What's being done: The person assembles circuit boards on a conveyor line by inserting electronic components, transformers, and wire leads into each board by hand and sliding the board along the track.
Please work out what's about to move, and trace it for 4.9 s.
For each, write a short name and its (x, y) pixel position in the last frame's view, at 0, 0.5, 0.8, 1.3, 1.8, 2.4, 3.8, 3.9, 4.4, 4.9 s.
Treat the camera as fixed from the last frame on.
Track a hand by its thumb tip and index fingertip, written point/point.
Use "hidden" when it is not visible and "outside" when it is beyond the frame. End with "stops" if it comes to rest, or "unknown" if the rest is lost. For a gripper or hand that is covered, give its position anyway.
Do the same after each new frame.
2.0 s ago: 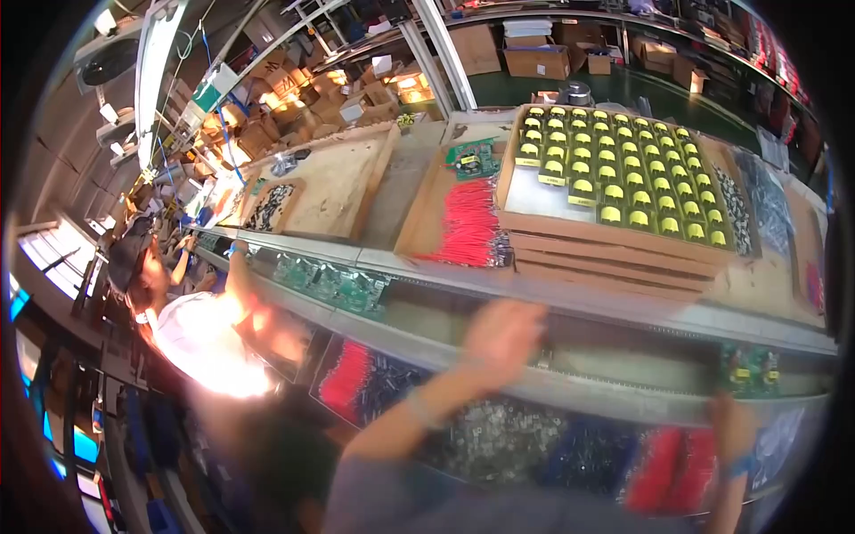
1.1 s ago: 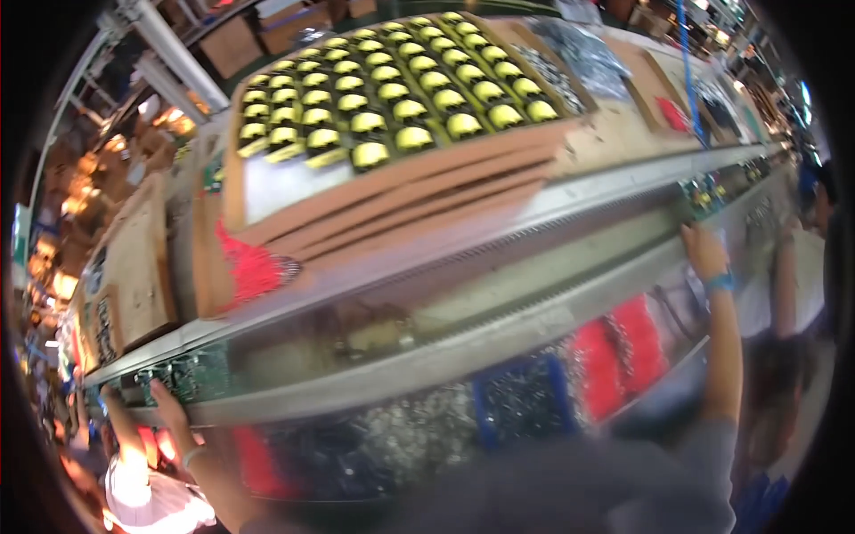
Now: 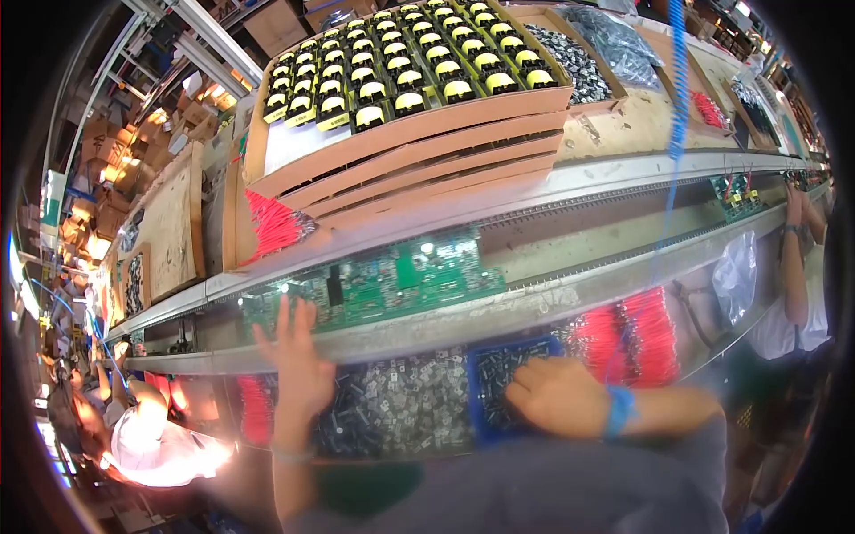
green circuit board: (425, 272) (492, 260) stops
green circuit board: (291, 303) (344, 287) stops
small black capacitor: hidden hidden hidden (526, 337) (558, 260) (568, 260) (563, 264) hidden hidden hidden
left hand: (335, 353)/(297, 301) (412, 366)/(365, 295) (413, 358)/(361, 294) (437, 370)/(433, 331) (523, 423)/(531, 413) (526, 416)/(534, 406) (467, 350)/(472, 332) (454, 344)/(458, 328) (462, 296)/(468, 286) (458, 293)/(471, 283)
right hand: (525, 405)/(524, 397) (523, 408)/(520, 400) (516, 392)/(519, 380) (538, 341)/(524, 334) (569, 271)/(567, 261) (578, 269)/(579, 261) (572, 277)/(577, 271) (549, 343)/(551, 333) (422, 440)/(424, 430) (409, 445)/(408, 442)

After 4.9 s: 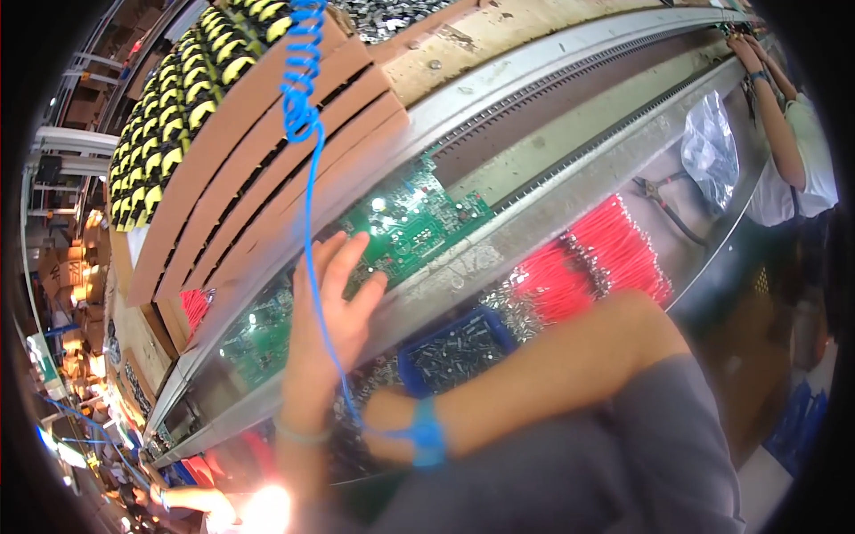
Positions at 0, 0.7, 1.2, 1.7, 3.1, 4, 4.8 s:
left hand: (368, 292)/(375, 277) (363, 293)/(371, 278) (378, 291)/(380, 283) (364, 327)/(359, 307) (341, 393)/(336, 376) (418, 259)/(409, 251) (423, 261)/(418, 255)
right hand: (398, 449)/(400, 444) (379, 450)/(382, 446) (384, 446)/(389, 444) (411, 428)/(394, 416) (430, 362)/(420, 352) (396, 437)/(402, 431) (402, 445)/(406, 438)

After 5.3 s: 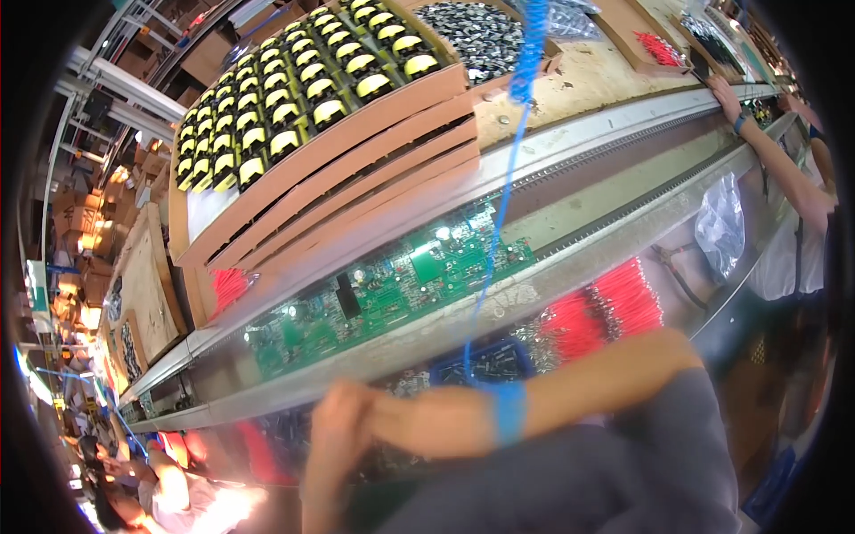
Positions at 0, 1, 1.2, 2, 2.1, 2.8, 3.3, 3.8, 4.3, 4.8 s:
small dark electronic component: hidden hidden hidden (311, 391) (338, 372) (384, 320) (382, 318) (390, 325) hidden hidden
left hand: (381, 404)/(380, 394) (385, 420)/(390, 411) (374, 418)/(382, 408) (309, 396)/(302, 386) (333, 380)/(329, 370) (382, 325)/(378, 320) (383, 324)/(378, 322) (388, 339)/(384, 329) (318, 439)/(314, 426) (323, 442)/(315, 429)
right hand: (400, 439)/(391, 426) (421, 305)/(416, 304) (418, 305)/(417, 305) (376, 470)/(372, 461) (372, 472)/(370, 463) (372, 475)/(377, 468) (368, 475)/(371, 468) (422, 415)/(398, 408) (477, 269)/(470, 256) (467, 263)/(467, 252)

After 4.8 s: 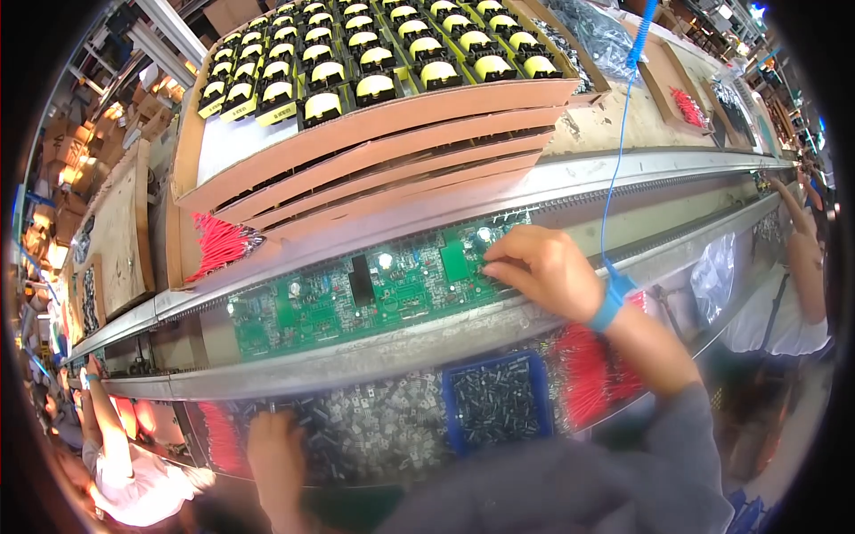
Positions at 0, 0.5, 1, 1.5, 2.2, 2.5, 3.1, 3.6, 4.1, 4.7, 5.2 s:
yellow and black transformer: hidden hidden hidden hidden hidden hidden hidden hidden hidden (173, 114) (392, 305)
left hand: (296, 437)/(289, 421) (291, 433)/(292, 426) (289, 436)/(290, 415) (340, 408)/(337, 380) (377, 310)/(380, 293) (382, 310)/(384, 293) (377, 309)/(380, 292) (379, 311)/(386, 289) (374, 308)/(380, 280) (174, 148)/(167, 102) (385, 322)/(376, 282)
right hand: (494, 269)/(496, 259) (486, 276)/(497, 267) (482, 283)/(488, 272) (495, 283)/(499, 272) (486, 282)/(491, 275) (491, 280)/(492, 276) (492, 280)/(493, 276) (492, 279)/(493, 275) (482, 286)/(491, 272) (468, 267)/(486, 240) (246, 100)/(234, 93)

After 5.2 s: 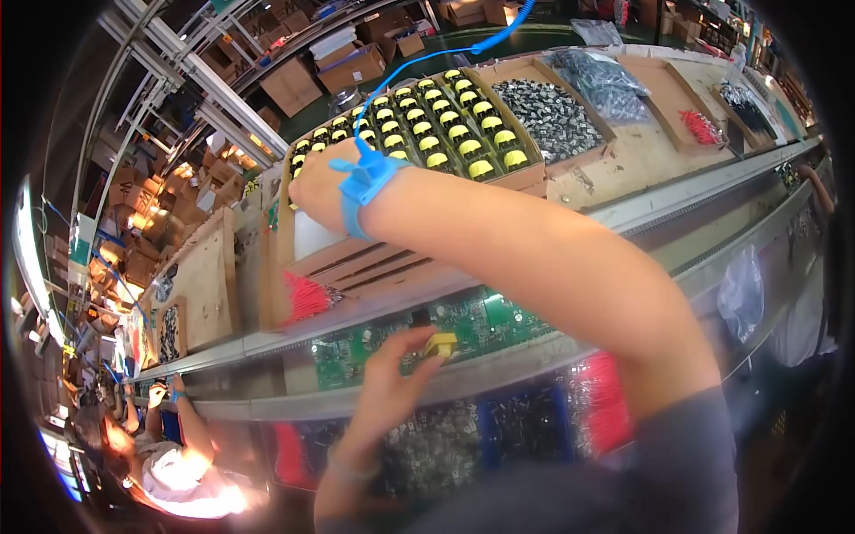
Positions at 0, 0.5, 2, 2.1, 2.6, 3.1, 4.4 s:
yellow and black transformer: (441, 346) (460, 332) stops
yellow and black transformer: hidden (329, 181) (532, 309) (528, 309) (531, 311) stops
left hand: (435, 360)/(429, 329) (455, 346)/(458, 322) (453, 345)/(463, 321) (426, 337)/(429, 320) (295, 296)/(296, 285) (288, 290)/(284, 279) (406, 349)/(409, 341)
right hand: (325, 198)/(315, 191) (336, 183)/(321, 162) (551, 318)/(537, 302) (550, 318)/(534, 304) (557, 322)/(545, 301) (656, 359)/(654, 342) (623, 395)/(614, 380)

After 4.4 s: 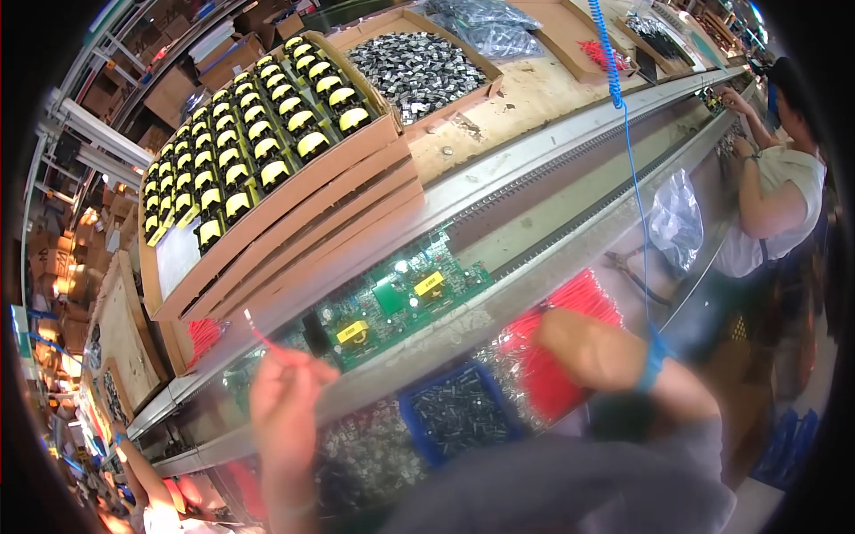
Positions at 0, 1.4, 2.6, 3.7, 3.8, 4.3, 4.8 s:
red wire lead: (267, 342) (404, 252) (399, 245) (392, 245) stops
red wire lead: hidden hidden (544, 325) (462, 235) (462, 235) (463, 242) (427, 245)
red wire lead: hidden hidden hidden (397, 430) (392, 433) (320, 350) (338, 307)
left hand: (296, 369)/(298, 358) (401, 259)/(398, 253) (411, 256)/(400, 260) (387, 452)/(396, 431) (372, 453)/(382, 430) (302, 372)/(308, 353) (322, 333)/(328, 307)
right hand: (559, 359)/(544, 345) (565, 352)/(559, 346) (544, 334)/(539, 319) (456, 234)/(460, 225) (456, 233)/(461, 225) (459, 239)/(461, 230) (435, 252)/(444, 235)

